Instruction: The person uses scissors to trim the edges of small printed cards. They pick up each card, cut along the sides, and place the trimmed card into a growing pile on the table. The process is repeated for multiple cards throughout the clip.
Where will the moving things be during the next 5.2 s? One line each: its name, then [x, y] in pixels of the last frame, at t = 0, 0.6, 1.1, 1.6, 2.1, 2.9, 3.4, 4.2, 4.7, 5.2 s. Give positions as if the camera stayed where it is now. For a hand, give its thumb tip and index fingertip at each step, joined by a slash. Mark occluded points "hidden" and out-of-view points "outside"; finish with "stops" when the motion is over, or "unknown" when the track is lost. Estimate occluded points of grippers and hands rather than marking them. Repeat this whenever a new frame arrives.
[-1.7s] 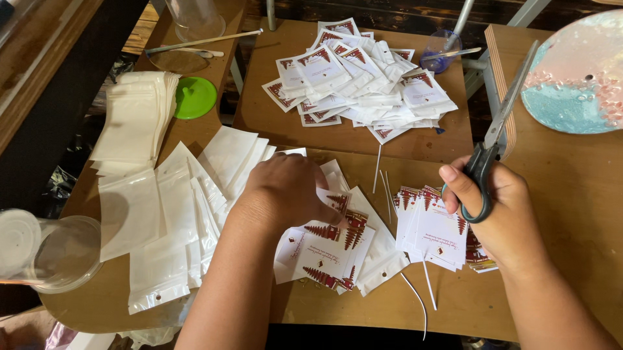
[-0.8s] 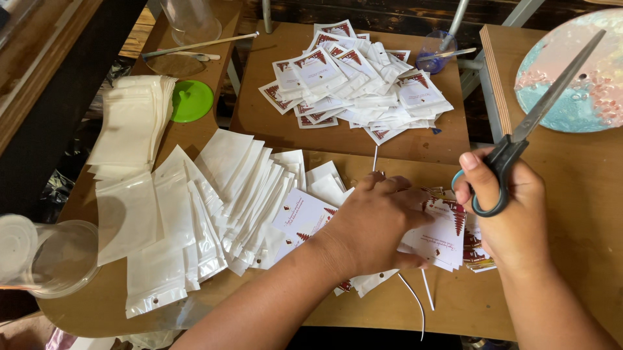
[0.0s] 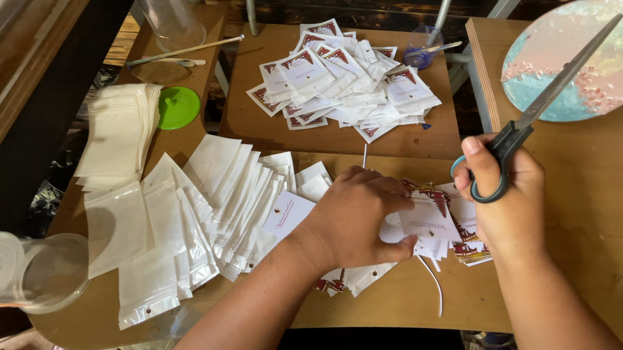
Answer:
black-handled scissors: [519, 128] [532, 123] [533, 124] [535, 123] [578, 111] [487, 149] outside [437, 171] [420, 187] [408, 203]
white card with red temple print: hidden [475, 216] [475, 216] [475, 216] [475, 216] [479, 215] [508, 136] [355, 151] [333, 116] [328, 120]
stack of printed cards: [423, 216] [419, 222] [425, 210] [431, 205] [419, 219] [423, 217] [401, 211] stops
left hand: [410, 244]/[409, 211] [409, 256]/[409, 208] [419, 228]/[412, 203] [417, 212]/[414, 197] [407, 253]/[411, 204] [412, 225]/[405, 192] [420, 198]/[410, 159] [382, 162]/[382, 157] [363, 138]/[361, 137] [379, 154]/[374, 151]
right hand: [471, 141]/[472, 151] [483, 131]/[484, 143] [484, 130]/[484, 143] [486, 130]/[486, 142] [523, 114]/[526, 127] [471, 195]/[486, 181] [536, 126]/[570, 124] [420, 220]/[421, 198] [406, 239]/[406, 228] [399, 269]/[405, 252]

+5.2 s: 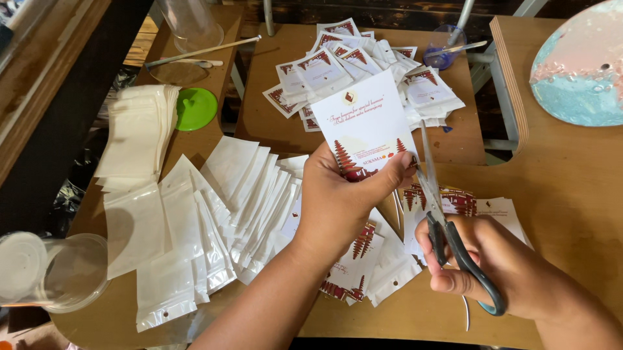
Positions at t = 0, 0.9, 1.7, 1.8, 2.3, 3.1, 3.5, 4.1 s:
black-handled scissors: [435, 211] [433, 210] [431, 205] [431, 205] [430, 204] [428, 203] [420, 211] [420, 209]
white card with red temple print: [365, 126] [371, 135] [368, 134] [367, 134] [364, 134] [361, 137] [349, 152] [353, 154]
left hand: [410, 160]/[403, 157] [411, 167]/[403, 161] [409, 164]/[404, 158] [409, 163]/[404, 158] [407, 161]/[403, 158] [391, 144]/[392, 142] [368, 134]/[370, 131] [372, 136]/[373, 139]
right hand: [426, 281]/[431, 262] [419, 271]/[429, 257] [415, 262]/[430, 252] [415, 262]/[429, 251] [413, 258]/[430, 247] [410, 251]/[431, 247] [403, 260]/[427, 255] [402, 258]/[426, 256]

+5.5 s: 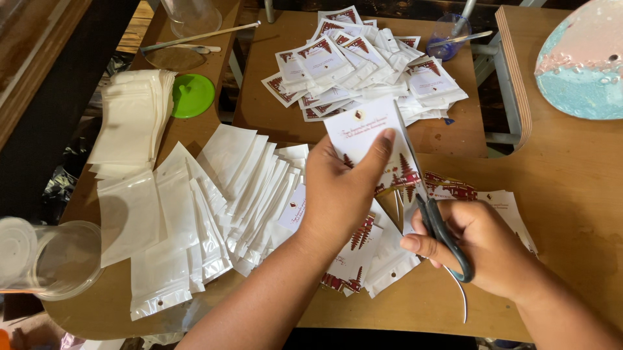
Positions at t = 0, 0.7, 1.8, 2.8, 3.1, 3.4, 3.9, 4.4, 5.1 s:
black-handled scissors: [425, 198] [423, 196] [542, 121] [530, 147] [530, 145] [529, 145] [532, 143] outside [470, 135]
white card with red temple print: [371, 149] [376, 150] [364, 172] [338, 215] [338, 211] [339, 212] [337, 212] [301, 211] [301, 211]
white card with red temple print: [502, 208] [502, 208] [502, 208] [506, 225] [509, 225] [508, 224] [509, 223] [532, 179] [398, 145]
left hand: [386, 132]/[386, 131] [392, 136]/[391, 134] [355, 180]/[356, 169] [358, 189]/[341, 179] [343, 173]/[330, 162] [345, 170]/[331, 160] [347, 171]/[332, 162] [359, 157]/[343, 160] [413, 158]/[410, 154]
right hand: [403, 242]/[430, 245] [403, 238]/[424, 242] [486, 143]/[490, 154] [501, 199]/[526, 186] [498, 202]/[523, 182] [504, 201]/[530, 191] [508, 198]/[532, 189] [564, 163]/[595, 154] [440, 181]/[445, 163]

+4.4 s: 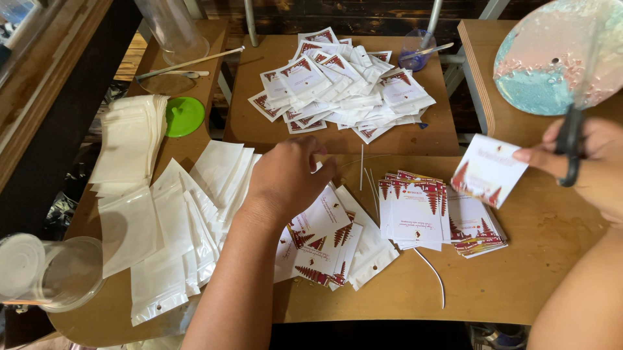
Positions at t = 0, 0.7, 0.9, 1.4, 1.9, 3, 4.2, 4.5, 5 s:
black-handled scissors: [576, 109] [431, 135] [421, 168] [409, 184] [404, 195] stops
white card with red temple print: [489, 170] [359, 145] [339, 131] [331, 117] [340, 127] [342, 134] [336, 132] stops
left hand: [334, 161]/[322, 164] [380, 158]/[378, 155] [362, 147]/[361, 145] [360, 138]/[357, 136] [378, 156]/[376, 151] [381, 161]/[381, 160] [377, 158]/[376, 156] stops
right hand: [519, 156]/[545, 145] [409, 177]/[414, 162] [421, 219]/[403, 187] [404, 237]/[403, 220] [395, 254]/[401, 232] [394, 252]/[402, 232] [394, 245]/[404, 227] [393, 242]/[404, 226] [389, 236]/[405, 228]

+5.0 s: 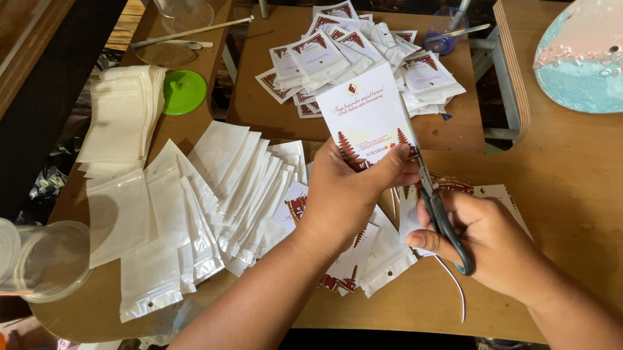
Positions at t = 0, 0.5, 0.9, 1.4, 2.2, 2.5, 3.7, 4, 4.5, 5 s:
black-handled scissors: [429, 191] [420, 197] [424, 197] [424, 197] [424, 193] [424, 193] [447, 178] [512, 127] [542, 109] [507, 140]
white card with red temple print: [367, 118] [355, 135] [364, 142] [364, 142] [373, 148] [374, 148] [383, 156] [365, 147] [329, 215] [336, 224]
left hand: [406, 150]/[406, 144] [367, 114]/[370, 119] [378, 123]/[379, 130] [376, 121]/[378, 130] [385, 129]/[382, 141] [386, 129]/[387, 139] [395, 136]/[392, 133] [368, 136]/[368, 132] [343, 163]/[331, 185] [351, 151]/[357, 148]
right hand: [409, 240]/[427, 231] [403, 250]/[422, 240] [405, 251]/[425, 241] [404, 246]/[424, 239] [403, 241]/[422, 236] [403, 243]/[423, 238] [417, 219]/[433, 213] [458, 158]/[472, 161] [492, 147]/[517, 152] [485, 195]/[519, 178]

